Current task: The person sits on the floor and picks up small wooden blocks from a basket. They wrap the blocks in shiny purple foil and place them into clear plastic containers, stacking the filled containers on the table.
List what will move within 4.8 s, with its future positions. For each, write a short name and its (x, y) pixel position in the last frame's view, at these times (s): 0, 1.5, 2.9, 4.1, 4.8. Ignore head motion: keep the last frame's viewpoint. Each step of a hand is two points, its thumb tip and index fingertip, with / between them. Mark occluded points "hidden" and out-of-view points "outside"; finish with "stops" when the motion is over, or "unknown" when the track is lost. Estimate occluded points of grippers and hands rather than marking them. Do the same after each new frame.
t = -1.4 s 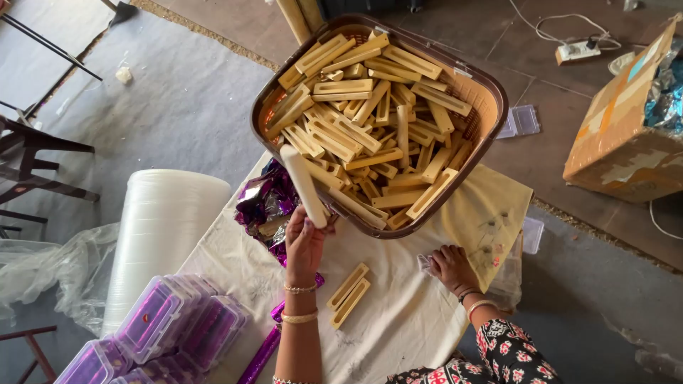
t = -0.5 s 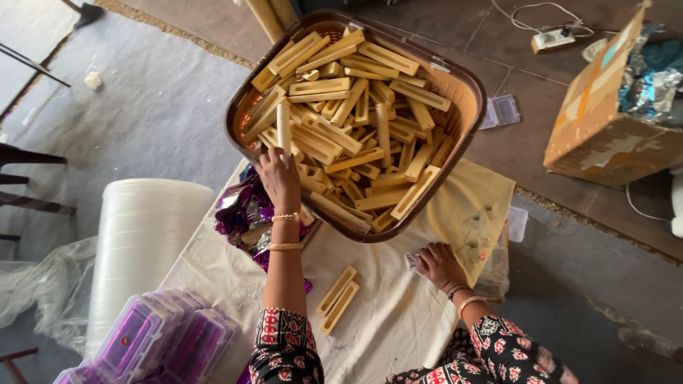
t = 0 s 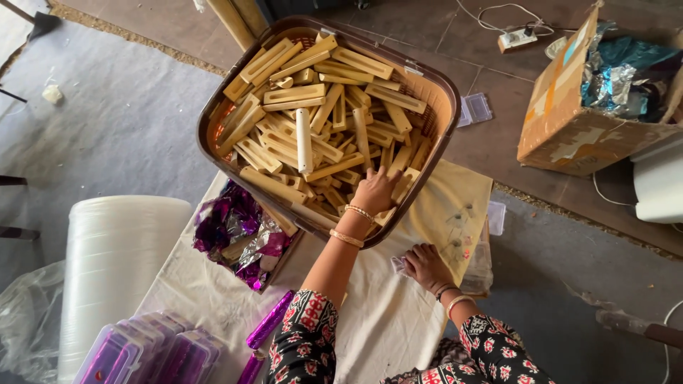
grooved wooden block: hidden hidden hidden (301, 91) (264, 108)
left hand: (400, 203)/(401, 170) (348, 177)/(347, 176) (382, 149)/(386, 140) (315, 135)/(310, 123) (297, 129)/(278, 133)

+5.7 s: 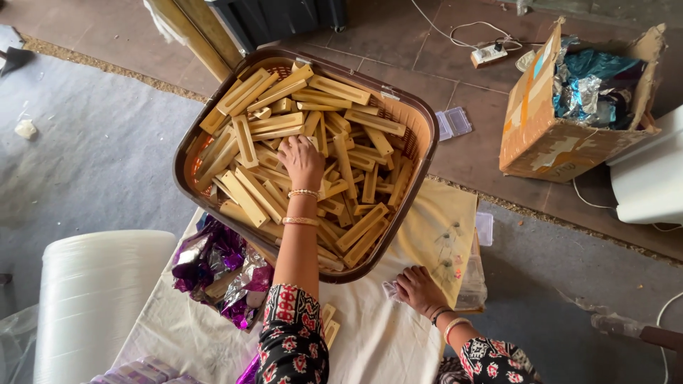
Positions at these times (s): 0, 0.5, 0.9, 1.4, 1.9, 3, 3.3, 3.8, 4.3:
white block: (311, 144) (359, 202) (347, 239) stops
grooved wooden block: hidden hidden hidden (345, 197) outside outside outside outside outside
small pale rag: (390, 289) (391, 289) (391, 288) (390, 284) (391, 277) outside outside (357, 329) (313, 341)
left hand: (315, 153)/(303, 142) (355, 214)/(350, 196) (350, 169)/(356, 154) (330, 205)/(333, 194) outside outside outside outside (326, 364)/(310, 353)
right hand: (395, 286)/(402, 283) (397, 286)/(402, 283) (398, 285)/(404, 282) (396, 282)/(400, 278) (391, 286)/(387, 268) outside outside (366, 337)/(356, 335) (323, 349)/(313, 344)

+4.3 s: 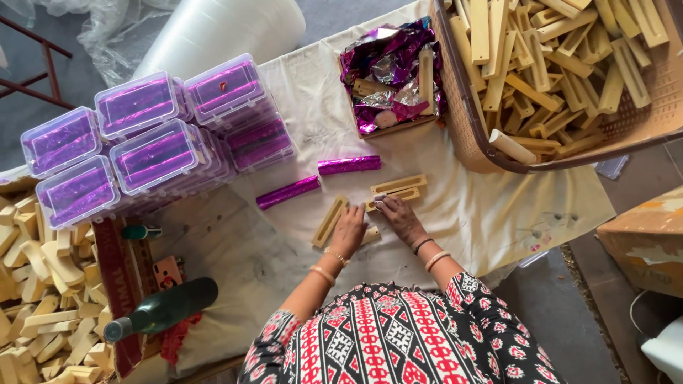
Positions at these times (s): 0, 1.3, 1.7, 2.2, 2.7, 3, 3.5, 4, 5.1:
grooved wooden block: (398, 183) (398, 183) (398, 183) (390, 199) (378, 212) (380, 208) (382, 200) (387, 198) (438, 175)
grooved wooden block: (395, 198) (401, 206) (378, 221) (382, 223) (382, 223) (382, 223) (382, 223) (382, 223) (426, 181)
grooved wooden block: (330, 222) (330, 222) (330, 222) (330, 222) (330, 222) (330, 222) (330, 222) (343, 209) (377, 216)
small pale rag: (379, 201) (366, 215) (412, 178) (382, 199) (398, 200) (393, 206) (436, 184) (448, 186) hidden
left hand: (367, 224)/(364, 207) (365, 219)/(367, 228) (358, 232)/(352, 222) (370, 223)/(360, 199) (375, 224)/(372, 209) (385, 233)/(387, 215) (374, 211)/(371, 196) (349, 221)/(340, 205) (372, 230)/(364, 229)
right hand: (381, 213)/(377, 202) (375, 233)/(363, 219) (416, 190)/(412, 179) (388, 207)/(381, 201) (401, 213)/(392, 207) (397, 208)/(391, 203) (433, 187)/(436, 185) (434, 211)/(436, 193) (427, 196)/(440, 183)

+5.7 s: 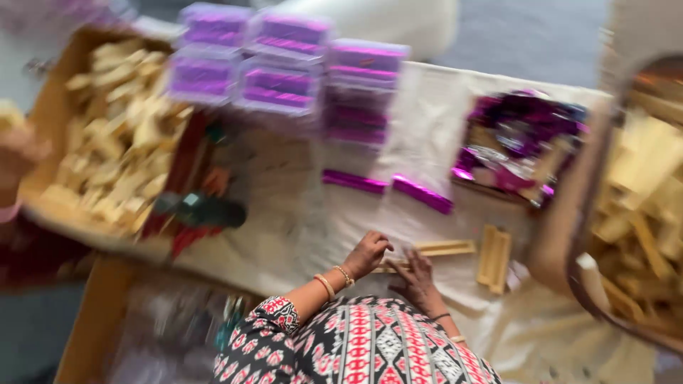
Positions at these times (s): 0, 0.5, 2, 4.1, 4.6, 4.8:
grooved wooden block: (391, 267) (449, 232) stops
small pale rag: (516, 275) (516, 275) (516, 275) (516, 275) (524, 244) (508, 241)
clear hinged plastic container: hidden hidden (211, 315) (149, 334) (369, 251) (390, 233)
left hand: (380, 252)/(389, 248) (257, 307)/(256, 302) (240, 334)/(238, 310) outside/(145, 372) (342, 245)/(345, 241) (355, 226)/(370, 224)
right hand: (390, 290)/(388, 261) (383, 267)/(384, 254) (387, 243)/(386, 234) (389, 272)/(387, 262) (515, 249)/(523, 236) (519, 249)/(521, 237)

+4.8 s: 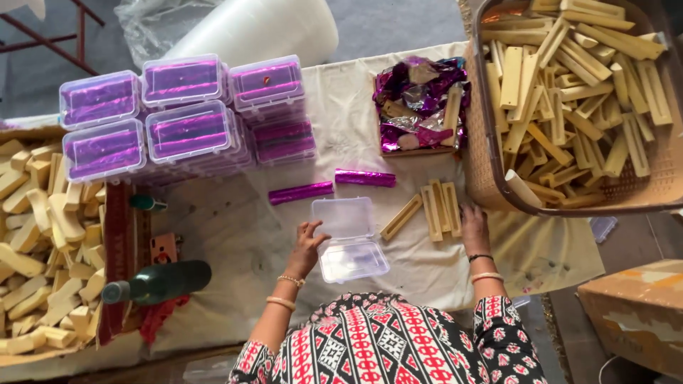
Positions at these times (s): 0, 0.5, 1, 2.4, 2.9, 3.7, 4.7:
small pale rag: (448, 210) (414, 215) (373, 249) (405, 182) (445, 174) stops
clear hinged plastic container: (348, 239) (346, 249) (348, 244) (336, 224) (356, 234) (367, 232) (371, 222)
left hand: (315, 244)/(328, 238) (325, 251)/(324, 233) (320, 254)/(322, 241) (336, 257)/(328, 249) (362, 270)/(361, 241) (317, 234)/(317, 218) (279, 210)/(280, 201)
right hand: (463, 213)/(461, 202) (425, 227)/(419, 219) (383, 252)/(374, 244) (432, 190)/(423, 175) (370, 273)/(378, 239) (392, 212)/(410, 189) (325, 200)/(320, 194)

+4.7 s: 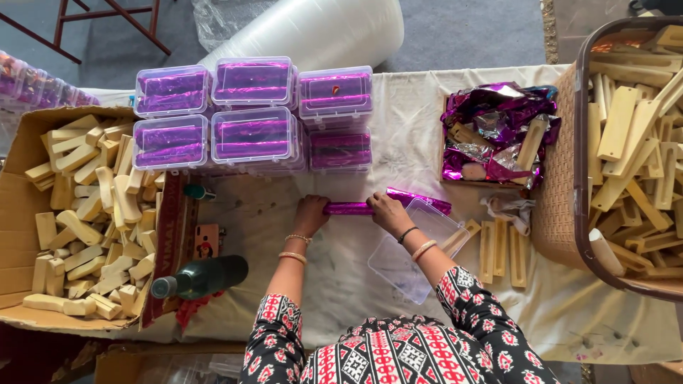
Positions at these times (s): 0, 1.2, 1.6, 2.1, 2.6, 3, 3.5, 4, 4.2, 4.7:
purple foil roll: (348, 208) (415, 253) (413, 252) (414, 249) (412, 246) (415, 248) (418, 250) (415, 247) (414, 250) (417, 252)
left hand: (327, 212)/(329, 203) (387, 240)/(391, 235) (386, 242)/(392, 237) (391, 236)/(397, 232) (390, 241)/(393, 228) (390, 241)/(401, 228) (392, 237)/(398, 231) (384, 245)/(387, 228) (384, 247)/(391, 236) (383, 254)/(395, 235)
right hand: (375, 211)/(371, 204) (432, 274)/(434, 258) (428, 275)/(433, 262) (430, 271)/(433, 260) (433, 270)/(433, 259) (434, 271)/(435, 259) (430, 273)/(436, 252) (400, 257)/(407, 235) stops

